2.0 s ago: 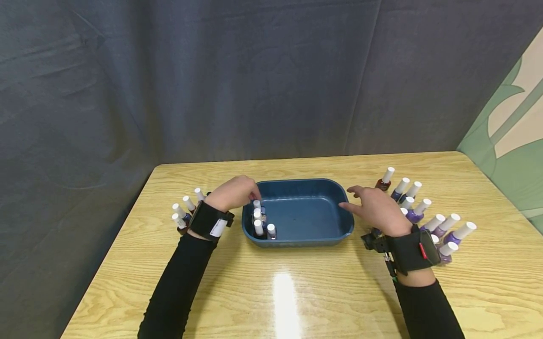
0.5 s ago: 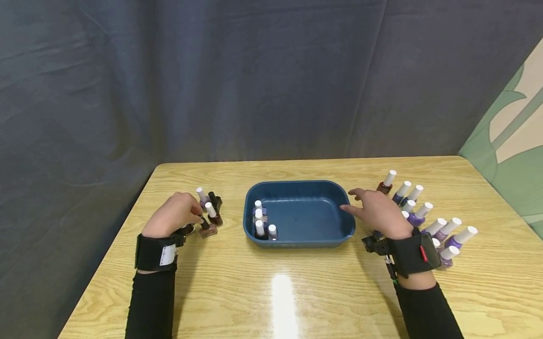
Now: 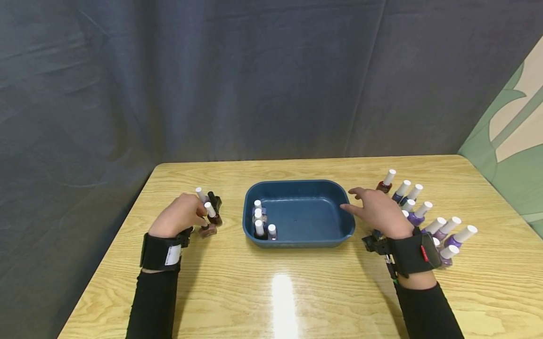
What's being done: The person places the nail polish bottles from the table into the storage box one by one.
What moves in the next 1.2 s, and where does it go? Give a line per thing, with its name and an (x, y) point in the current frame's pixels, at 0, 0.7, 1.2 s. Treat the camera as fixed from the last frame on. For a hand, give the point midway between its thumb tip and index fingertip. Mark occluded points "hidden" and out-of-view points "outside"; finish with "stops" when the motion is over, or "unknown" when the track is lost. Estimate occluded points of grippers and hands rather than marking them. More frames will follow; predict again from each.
mauve nail polish bottle with black cap: (207, 229) (208, 229) (220, 201)
left hand: (208, 224) (214, 223) (222, 203)

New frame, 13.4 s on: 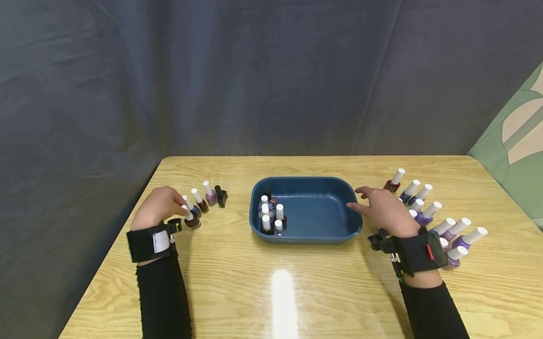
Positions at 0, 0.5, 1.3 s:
dark brown nail polish bottle with white cap: hidden (191, 219) (205, 208)

